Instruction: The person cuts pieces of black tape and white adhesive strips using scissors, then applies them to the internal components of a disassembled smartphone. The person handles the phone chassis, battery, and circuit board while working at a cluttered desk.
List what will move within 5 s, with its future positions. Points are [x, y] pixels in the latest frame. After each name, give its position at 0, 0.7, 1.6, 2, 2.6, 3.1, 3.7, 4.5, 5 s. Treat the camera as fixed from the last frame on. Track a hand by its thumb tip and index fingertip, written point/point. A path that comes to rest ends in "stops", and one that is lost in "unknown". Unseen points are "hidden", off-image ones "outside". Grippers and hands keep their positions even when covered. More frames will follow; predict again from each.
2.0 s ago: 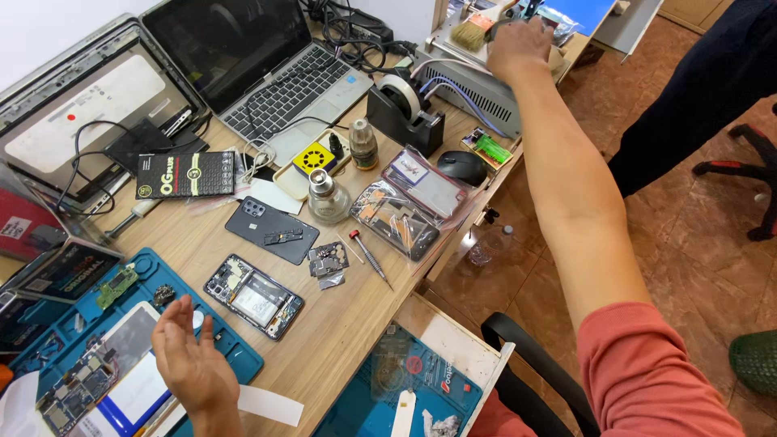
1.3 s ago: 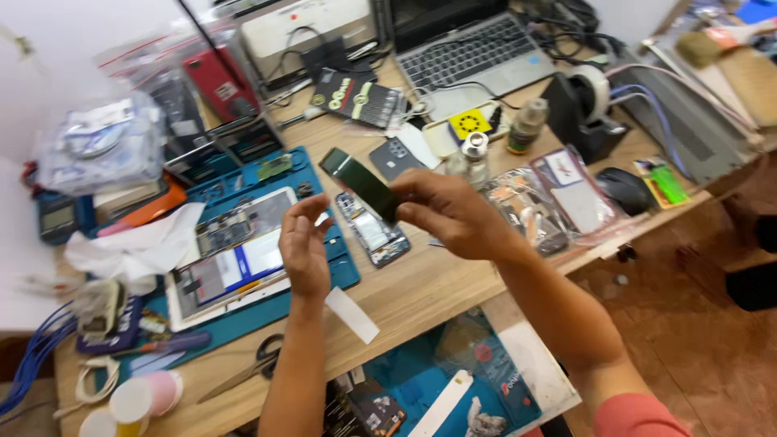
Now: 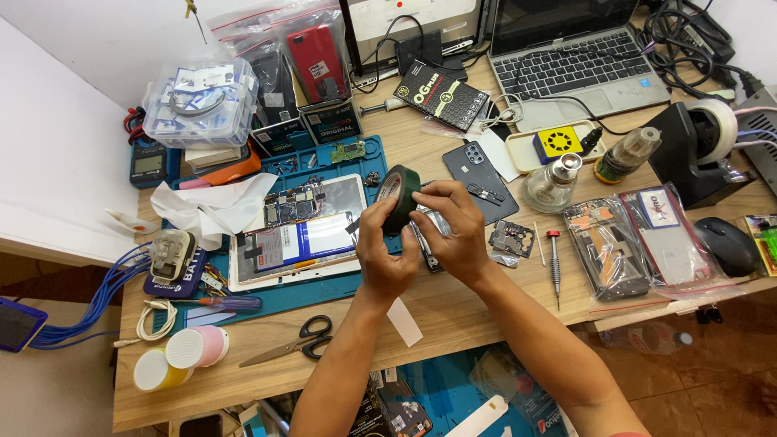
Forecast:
dark green-black tape roll: [397, 200] [406, 195] [302, 199] [271, 272] [284, 370] [306, 372] [314, 366] stops
black-handled scissors: [295, 345] [295, 345] [295, 345] [269, 348] [381, 293] [366, 366] [357, 373] [357, 410] [381, 376]
left hand: [407, 221]/[392, 198] [421, 222]/[412, 211] [318, 236]/[315, 200] [278, 298]/[277, 270] [291, 404]/[296, 372] [318, 398]/[321, 371] [323, 391]/[327, 368] [320, 391]/[328, 373] [310, 390]/[323, 377]
right hand: [413, 210]/[413, 193] [419, 207]/[417, 206] [339, 319]/[341, 328] [335, 334]/[322, 331] [399, 311]/[377, 275] [362, 402]/[345, 355] [359, 418]/[340, 369] outside/[331, 399] [397, 431]/[367, 377]

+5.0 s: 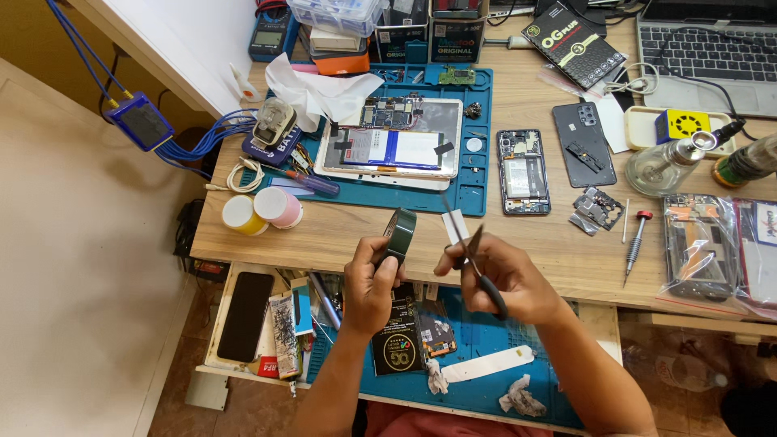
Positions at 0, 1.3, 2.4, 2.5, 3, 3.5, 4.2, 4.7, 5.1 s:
dark green-black tape roll: [397, 238] [404, 242] [421, 247] stops
black-handled scissors: [469, 256] [447, 296] [435, 291] [435, 291] [434, 292] [432, 291] [431, 291] stops
left hand: [391, 256]/[400, 252] [393, 268]/[402, 257] [407, 274]/[416, 267] stops
right hand: [473, 302]/[451, 256] [483, 324]/[446, 315] [451, 324]/[429, 307] [452, 323]/[428, 307] [455, 321]/[428, 306] [449, 320]/[431, 308] stops

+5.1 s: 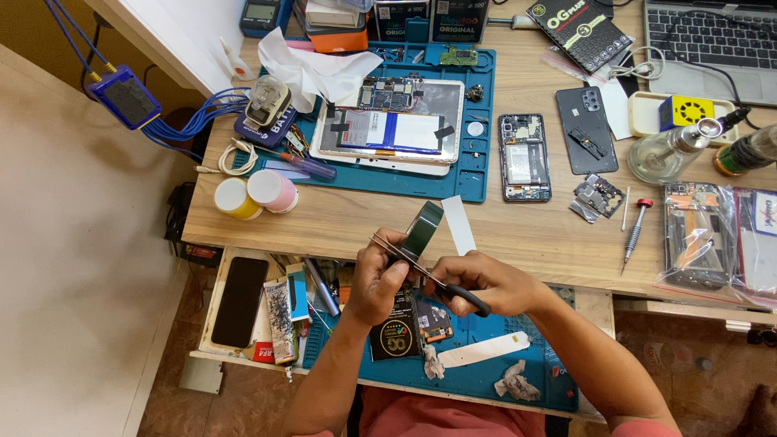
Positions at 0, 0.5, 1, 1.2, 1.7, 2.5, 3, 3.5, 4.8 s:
dark green-black tape roll: [421, 231] [420, 230] [388, 227] [333, 215] [327, 220] stops
black-handled scissors: [427, 274] [424, 271] [434, 281] [447, 240] [426, 229] stops
thin black tape piece: hidden hidden hidden [368, 231] [380, 228] [462, 246] [461, 246] [507, 249] hidden
left hand: [407, 262]/[418, 252] [407, 262]/[416, 250] [367, 252]/[387, 230] [367, 234]/[350, 219] [380, 232]/[359, 213] [462, 255]/[440, 204] [461, 249]/[438, 205] [420, 211]/[414, 205] [364, 233]/[346, 219]
right hand: [448, 306]/[433, 297] [445, 307]/[431, 297] [463, 320]/[433, 298] [448, 276]/[450, 242] [445, 252]/[446, 237] [479, 244]/[462, 246] [467, 247]/[460, 252] [479, 246]/[475, 249] [464, 296]/[453, 288]

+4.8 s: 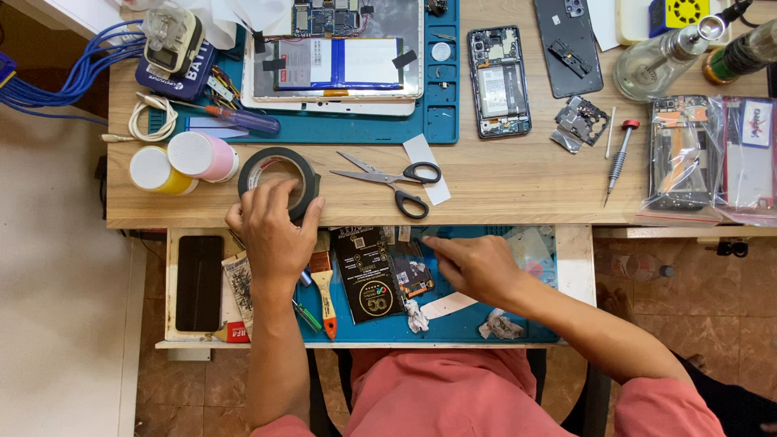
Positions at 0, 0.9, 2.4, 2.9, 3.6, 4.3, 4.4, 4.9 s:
dark green-black tape roll: [278, 182] [278, 182] [278, 182] [278, 182] [278, 182] [280, 183] [275, 183] [318, 198]
thin black tape piece: hidden hidden [470, 223] [496, 176] [496, 184] hidden hidden hidden
left hand: [320, 197]/[296, 182] [438, 290]/[430, 257] [437, 277]/[437, 258] [488, 187]/[492, 177] [491, 184]/[495, 187] [319, 202]/[296, 181] [317, 200]/[297, 183] [323, 227]/[318, 211]
right hand: [441, 252]/[429, 245] [457, 257]/[449, 252] [476, 226]/[475, 234] [554, 181]/[487, 179] [523, 192]/[518, 167] [456, 235]/[451, 234] [447, 242]/[435, 240] [441, 266]/[424, 259]

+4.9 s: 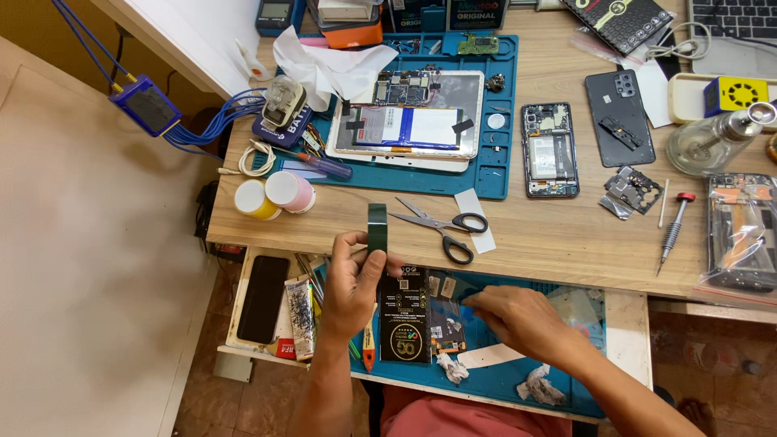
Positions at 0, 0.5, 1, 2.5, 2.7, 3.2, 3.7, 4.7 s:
dark green-black tape roll: [378, 233] [393, 239] [391, 241] [442, 255] [444, 255] [443, 254] [442, 252] [361, 219]
black-handled scissors: [437, 225] [440, 225] [459, 220] [457, 305] [455, 304] [455, 302] [455, 300] [480, 234]
left hand: [381, 255]/[377, 242] [395, 262]/[379, 216] [398, 267]/[393, 239] [438, 291]/[413, 219] [437, 291]/[409, 218] [441, 291]/[403, 215] [439, 289]/[399, 215] [420, 244]/[366, 190]
right hand: [481, 311]/[466, 302] [466, 244]/[465, 231] [481, 238]/[476, 217] [498, 346]/[454, 322] [498, 345]/[451, 320] [493, 341]/[452, 319] [490, 340]/[457, 321] [504, 257]/[504, 235]

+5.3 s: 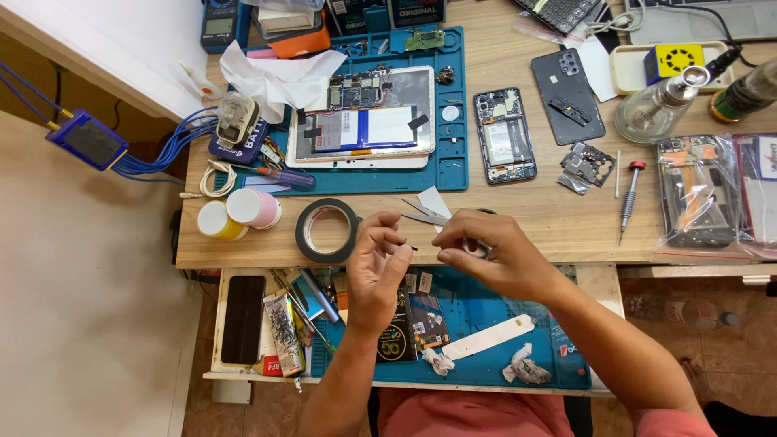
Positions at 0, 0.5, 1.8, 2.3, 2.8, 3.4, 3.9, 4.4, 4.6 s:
thin black tape piece: [413, 248] [465, 246] [544, 112] [517, 103] stops
left hand: [408, 248]/[401, 245] [465, 252]/[459, 247] [514, 132]/[519, 129] [506, 120]/[504, 101] [509, 118]/[506, 101] [516, 118]/[511, 103] stops
right hand: [439, 251]/[431, 248] [474, 241]/[469, 245] [553, 109]/[552, 111] [526, 102]/[524, 101] stops

